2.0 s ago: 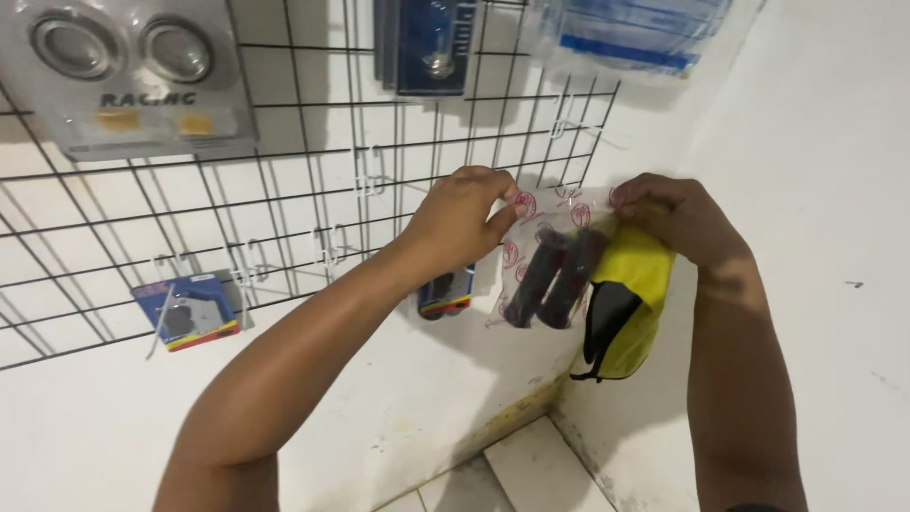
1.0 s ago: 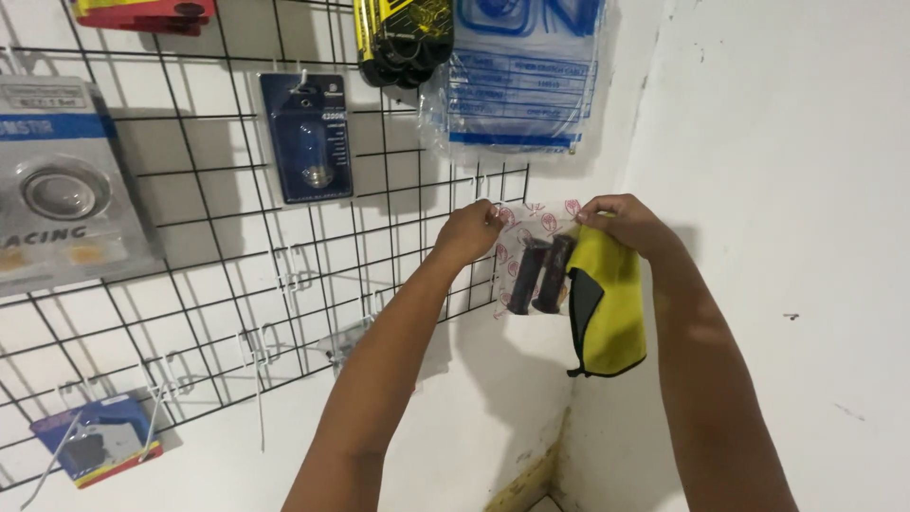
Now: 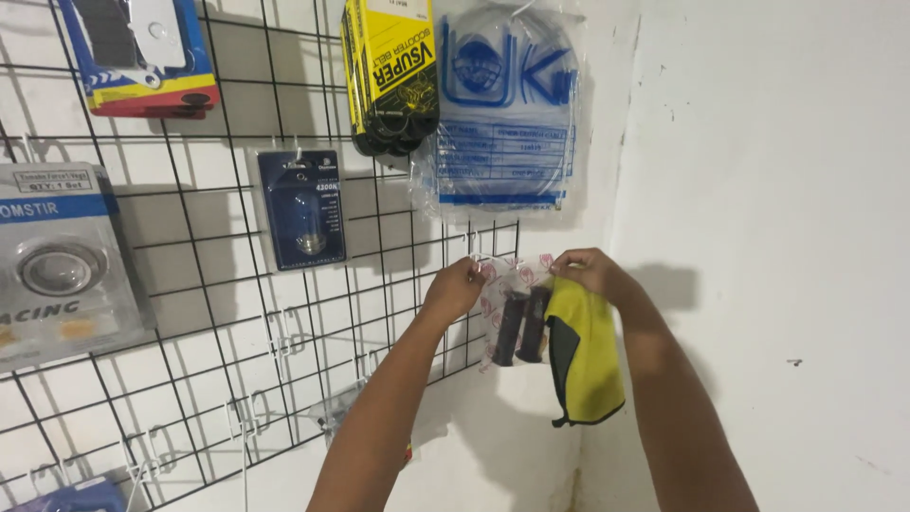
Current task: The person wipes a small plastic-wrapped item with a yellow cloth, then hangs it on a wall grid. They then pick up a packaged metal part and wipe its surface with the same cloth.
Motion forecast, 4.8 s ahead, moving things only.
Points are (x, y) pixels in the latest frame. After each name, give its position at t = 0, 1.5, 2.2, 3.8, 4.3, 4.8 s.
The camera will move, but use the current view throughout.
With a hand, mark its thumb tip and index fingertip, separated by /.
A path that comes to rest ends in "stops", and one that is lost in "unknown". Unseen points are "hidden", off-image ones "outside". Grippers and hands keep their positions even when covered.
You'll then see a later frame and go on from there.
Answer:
clear red-printed bag with black grips: (518, 313) (499, 306) (494, 308) (486, 302) (483, 306) (495, 319)
yellow and gray cloth: (584, 350) (561, 352) (560, 354) (542, 347) (541, 347) (577, 369)
right hand: (554, 274)/(550, 274) (525, 266)/(525, 267) (525, 268)/(526, 268) (518, 268)/(502, 264) (517, 271)/(504, 267) (585, 304)/(585, 292)

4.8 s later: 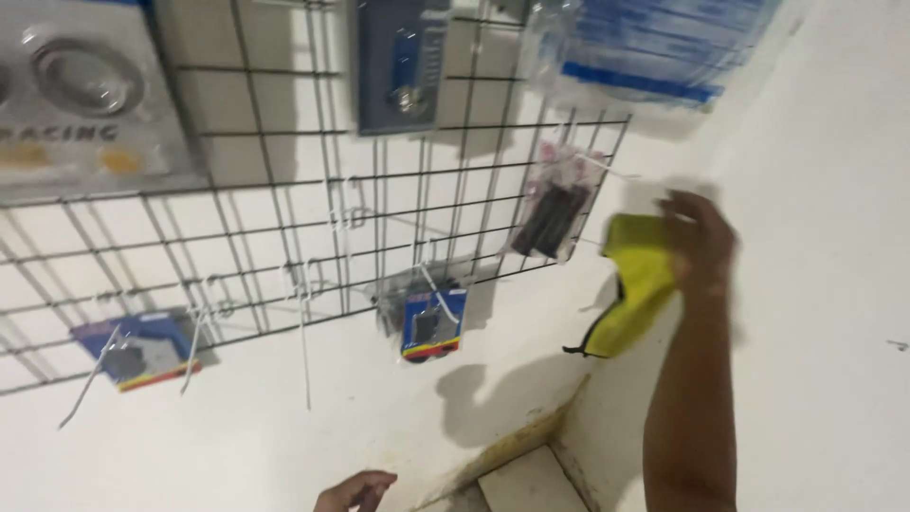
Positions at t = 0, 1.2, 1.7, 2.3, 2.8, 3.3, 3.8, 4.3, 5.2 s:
yellow and gray cloth: (633, 282) (316, 468) (329, 494) (354, 507) outside outside outside outside outside
blue OSK brake pad package: (432, 321) (455, 336) (440, 358) (466, 411) outside outside outside outside outside
left hand: (382, 489)/(389, 484) (318, 492)/(321, 461) (328, 472)/(341, 472) (354, 507)/(363, 511) outside outside outside outside outside/(55, 498)
right hand: (669, 214)/(674, 199) (491, 361)/(498, 361) (518, 408)/(514, 389) (570, 468)/(579, 445) outside outside outside outside outside

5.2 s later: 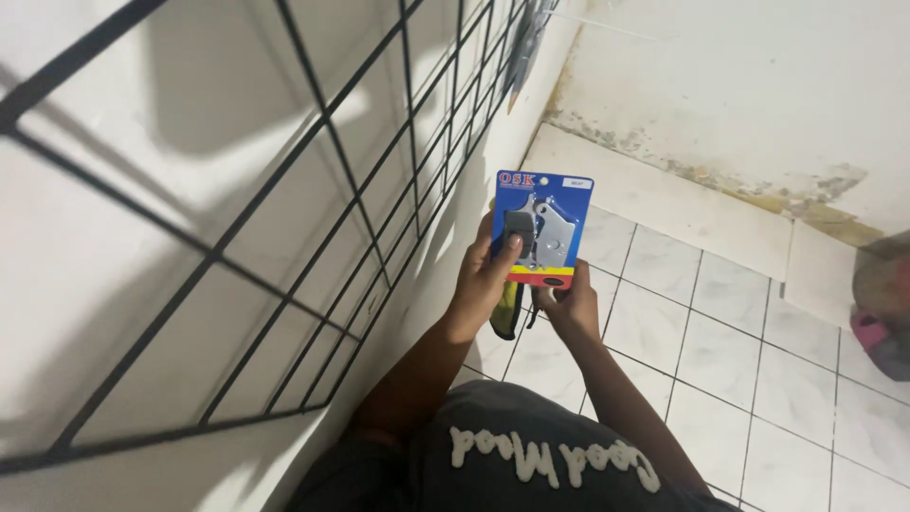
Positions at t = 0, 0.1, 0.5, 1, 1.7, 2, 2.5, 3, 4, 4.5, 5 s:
yellow and gray cloth: (506, 309) (505, 311) (630, 232) (616, 296) (557, 283) (581, 254) (555, 269) (564, 278) (551, 259) (546, 264) (544, 265)
blue OSK brake pad package: (539, 229) (543, 230) (540, 233) (553, 234) (549, 231) (548, 232) (546, 235) (544, 237) hidden hidden (545, 210)
left hand: (521, 242)/(518, 205) (524, 243)/(523, 206) (520, 243)/(523, 213) (547, 251)/(523, 201) (504, 219)/(550, 227) (552, 233)/(582, 238) (530, 209)/(566, 217) (508, 241)/(537, 254) (500, 245)/(523, 247) (504, 238)/(527, 243) (502, 236)/(523, 245)
right hand: (535, 282)/(558, 264) (552, 275)/(555, 258) (664, 234)/(673, 230) (633, 289)/(641, 269) (527, 319)/(521, 283) (549, 274)/(582, 216) (527, 297)/(528, 254) (549, 299)/(540, 264) (534, 273)/(547, 225) (523, 279)/(535, 231) (519, 294)/(529, 247)

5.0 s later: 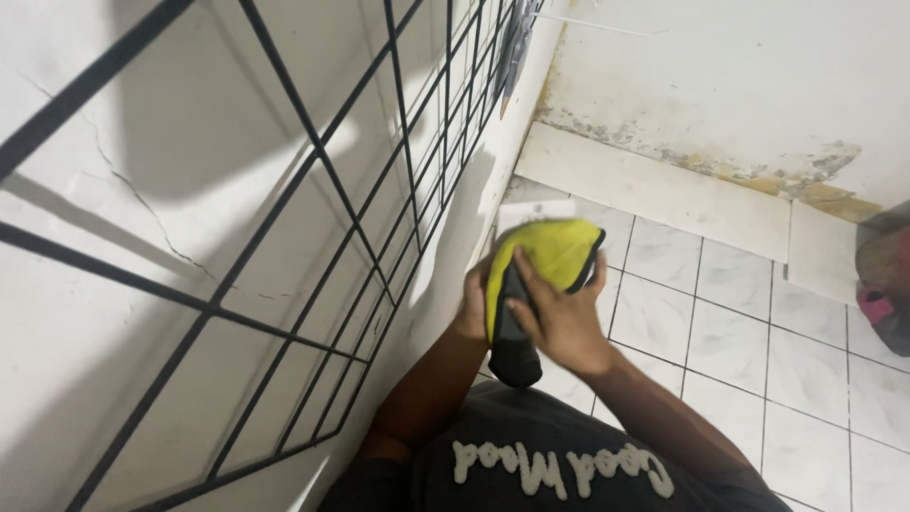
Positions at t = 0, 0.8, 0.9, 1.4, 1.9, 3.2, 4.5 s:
yellow and gray cloth: (535, 273) (535, 270) (530, 273) (548, 294) (547, 303) (536, 263) (531, 288)
blue OSK brake pad package: (532, 216) (520, 216) (518, 216) (515, 249) (522, 250) (516, 227) (534, 225)
left hand: (491, 246)/(514, 253) (495, 250)/(527, 242) (496, 249)/(532, 238) (477, 254)/(510, 236) (485, 260)/(515, 246) (493, 253)/(510, 220) (517, 271)/(522, 229)
right hand: (512, 304)/(517, 256) (513, 286)/(524, 235) (502, 298)/(510, 247) (554, 316)/(525, 304) (556, 325)/(527, 308) (529, 272)/(540, 221) (501, 318)/(508, 265)

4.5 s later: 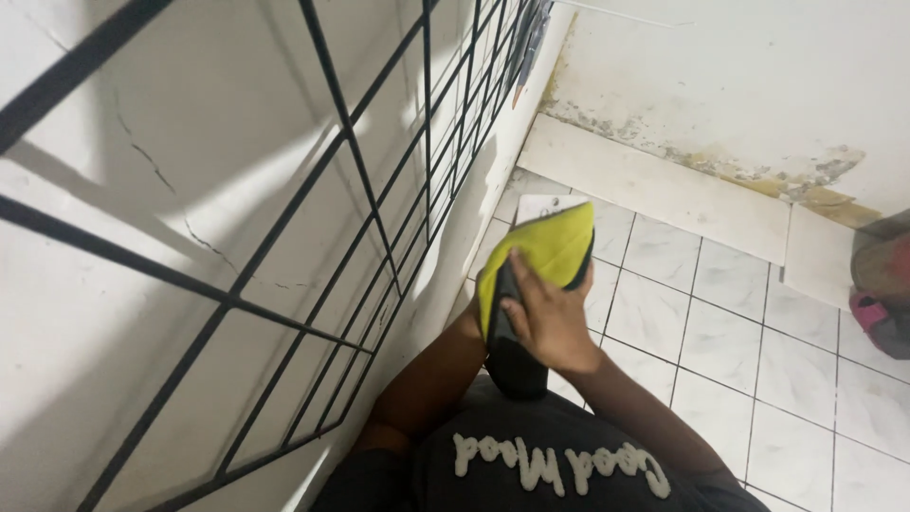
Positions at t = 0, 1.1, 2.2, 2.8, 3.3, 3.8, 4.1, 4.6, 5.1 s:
yellow and gray cloth: (533, 273) (549, 251) (562, 253) (553, 261) (542, 259) (556, 221) (556, 243) (559, 254) (558, 244)
blue OSK brake pad package: (537, 209) hidden (535, 233) (528, 228) (528, 211) (549, 160) (551, 186) (566, 179) (564, 174)
left hand: (520, 255)/(525, 213) (506, 254)/(540, 257) (547, 251)/(528, 198) (483, 233)/(541, 231) (501, 223)/(531, 211) (500, 162)/(536, 154) (510, 183)/(548, 181) (519, 183)/(558, 189) (510, 171)/(568, 177)
right hand: (502, 303)/(510, 249) (523, 264)/(546, 201) (553, 282)/(554, 267) (536, 300)/(541, 260) (529, 296)/(545, 243) (536, 252)/(530, 216) (536, 279)/(531, 247) (542, 278)/(534, 251) (541, 272)/(529, 240)

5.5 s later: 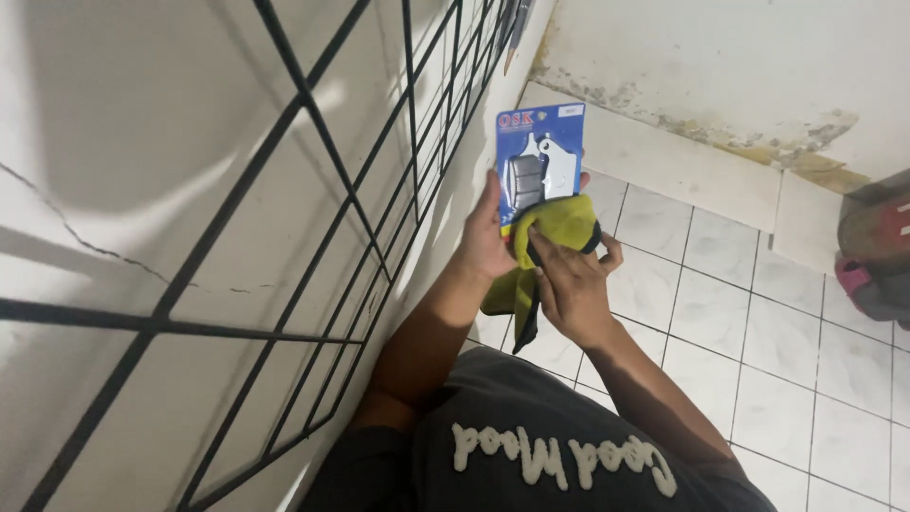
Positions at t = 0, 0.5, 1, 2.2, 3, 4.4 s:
yellow and gray cloth: (547, 245) (547, 243) (548, 248) (543, 251) (539, 245) (535, 258)
blue OSK brake pad package: (540, 165) (554, 173) (540, 168) (534, 163) (546, 171) (512, 167)
left hand: (485, 166)/(550, 152) (494, 160)/(575, 180) (483, 166)/(552, 155) (473, 163)/(545, 149) (496, 187)/(539, 176) (494, 187)/(529, 146)
right hand: (538, 266)/(527, 231) (531, 270)/(515, 244) (552, 263)/(532, 240) (550, 260)/(535, 237) (514, 276)/(504, 241) (546, 261)/(542, 225)

